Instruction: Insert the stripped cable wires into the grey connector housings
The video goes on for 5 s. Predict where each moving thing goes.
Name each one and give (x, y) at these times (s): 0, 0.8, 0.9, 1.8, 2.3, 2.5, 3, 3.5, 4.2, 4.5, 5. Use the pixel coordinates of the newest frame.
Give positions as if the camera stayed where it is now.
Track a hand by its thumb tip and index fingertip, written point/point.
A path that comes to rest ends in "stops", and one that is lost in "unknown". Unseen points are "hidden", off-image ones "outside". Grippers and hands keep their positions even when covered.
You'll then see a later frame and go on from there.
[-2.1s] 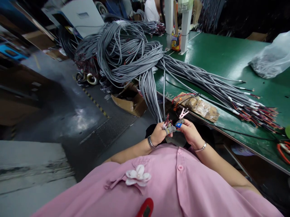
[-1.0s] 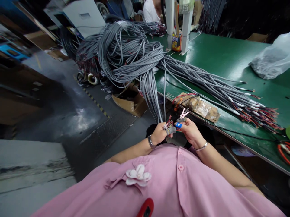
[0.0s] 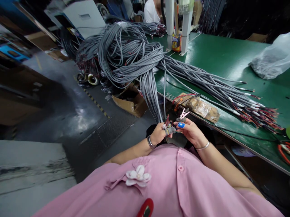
grey cables with stripped wire ends: (166, 125) (166, 124) (166, 124) (169, 118) (169, 118) (168, 121) (172, 129) (169, 125) (166, 123) (164, 122) (168, 119)
left hand: (176, 129)/(172, 136) (175, 130)/(170, 135) (175, 130)/(170, 134) (180, 124)/(174, 126) (180, 124)/(174, 127) (178, 128)/(172, 131) (179, 137)/(175, 138) (177, 129)/(176, 133) (175, 126)/(174, 129) (174, 125)/(173, 128) (178, 122)/(178, 126)
right hand: (179, 125)/(179, 121) (178, 124)/(178, 120) (183, 120)/(181, 119) (188, 111)/(183, 113) (191, 110)/(182, 115) (190, 115)/(181, 121) (176, 129)/(176, 130) (181, 126)/(180, 126) (178, 124)/(179, 125) (188, 118)/(183, 121) (190, 111)/(182, 116)

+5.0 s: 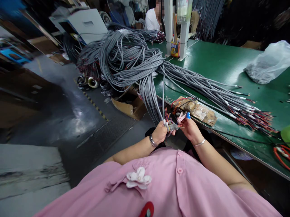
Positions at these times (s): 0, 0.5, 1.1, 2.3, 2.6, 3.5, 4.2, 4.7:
grey cables with stripped wire ends: (166, 122) (166, 123) (166, 123) (168, 128) (168, 128) (163, 126) (165, 123) (166, 123)
left hand: (176, 125)/(176, 129) (176, 127)/(175, 132) (176, 124)/(176, 128) (176, 133)/(173, 137) (176, 132)/(173, 136) (171, 127)/(171, 132) (176, 126)/(175, 131) (177, 127)/(175, 132)
right hand: (187, 114)/(180, 119) (190, 113)/(179, 117) (188, 116)/(182, 120) (177, 128)/(178, 129) (177, 127)/(176, 128) (176, 127)/(176, 128) (184, 115)/(181, 119) (187, 114)/(180, 117)

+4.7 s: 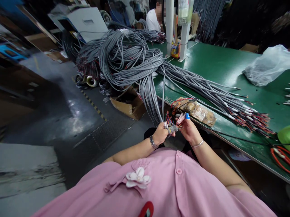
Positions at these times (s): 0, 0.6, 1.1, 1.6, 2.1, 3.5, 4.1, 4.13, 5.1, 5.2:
left hand: (177, 127)/(175, 133) (174, 125)/(175, 130) (175, 126)/(174, 131) (175, 133)/(172, 138) (174, 131)/(172, 136) (171, 128)/(170, 130) (176, 125)/(175, 129) (176, 125)/(175, 129) (173, 130)/(172, 135) (172, 128)/(171, 134)
right hand: (187, 114)/(180, 117) (189, 114)/(180, 118) (188, 115)/(180, 118) (178, 127)/(178, 128) (179, 128)/(177, 128) (188, 117)/(181, 121) (187, 114)/(181, 117) (187, 114)/(181, 116) (177, 128)/(177, 129) (178, 128)/(179, 130)

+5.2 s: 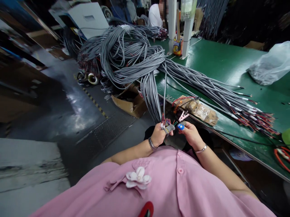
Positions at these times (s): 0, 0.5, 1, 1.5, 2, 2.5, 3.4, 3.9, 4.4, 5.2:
grey cables with stripped wire ends: (164, 124) (168, 123) (169, 123) (167, 125) (171, 128) (166, 122) (167, 123) (168, 126) (167, 134) (141, 126)
left hand: (173, 127)/(173, 132) (177, 125)/(176, 131) (177, 125)/(176, 130) (176, 127)/(175, 132) (179, 133)/(175, 136) (175, 124)/(175, 130) (176, 126)/(175, 131) (176, 130)/(176, 125) (173, 140)/(175, 127) (145, 133)/(150, 128)
right hand: (179, 127)/(180, 128) (189, 114)/(182, 118) (187, 114)/(182, 117) (191, 117)/(180, 121) (178, 128)/(178, 128) (190, 116)/(181, 120) (193, 115)/(183, 118) (184, 128)/(181, 127) (169, 140)/(166, 136) (145, 128)/(144, 130)

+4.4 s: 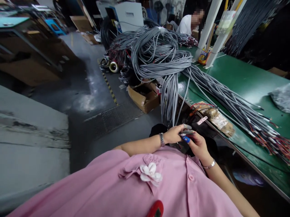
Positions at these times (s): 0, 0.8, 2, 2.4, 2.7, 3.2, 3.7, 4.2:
grey cables with stripped wire ends: (183, 133) (161, 119) (184, 127) (179, 123) stops
left hand: (187, 140)/(191, 129) (164, 126)/(168, 123) (192, 133)/(187, 134) (188, 128)/(185, 130) (185, 126)/(182, 129) (184, 129)/(180, 131) (185, 127)/(182, 130) (185, 127)/(182, 130)
right hand: (185, 139)/(183, 134) (165, 121)/(163, 123) (194, 132)/(193, 132) (191, 132)/(189, 134) (187, 133)/(186, 134) (186, 126)/(186, 127) (188, 127)/(187, 128) (189, 128)/(188, 128)

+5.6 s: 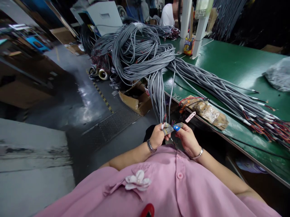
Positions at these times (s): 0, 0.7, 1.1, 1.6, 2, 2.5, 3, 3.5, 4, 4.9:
grey cables with stripped wire ends: (164, 126) (167, 129) (167, 126) (174, 120) (175, 119) (174, 120) (173, 119) (173, 118) (173, 118) (171, 122)
left hand: (173, 128)/(170, 132) (170, 135)/(169, 136) (173, 133)/(170, 136) (184, 128)/(182, 132) (184, 126)/(182, 130) (184, 128)/(180, 132) (182, 125)/(181, 129) (181, 124)/(180, 128) (181, 125)/(180, 128) (180, 126)/(177, 130)
right hand: (175, 127)/(176, 129) (175, 129)/(175, 125) (180, 126)/(179, 123) (193, 118)/(190, 121) (197, 114)/(189, 117) (199, 114)/(189, 118) (194, 116)/(189, 118) (195, 116)/(189, 116) (197, 115)/(189, 117) (196, 115)/(187, 119)

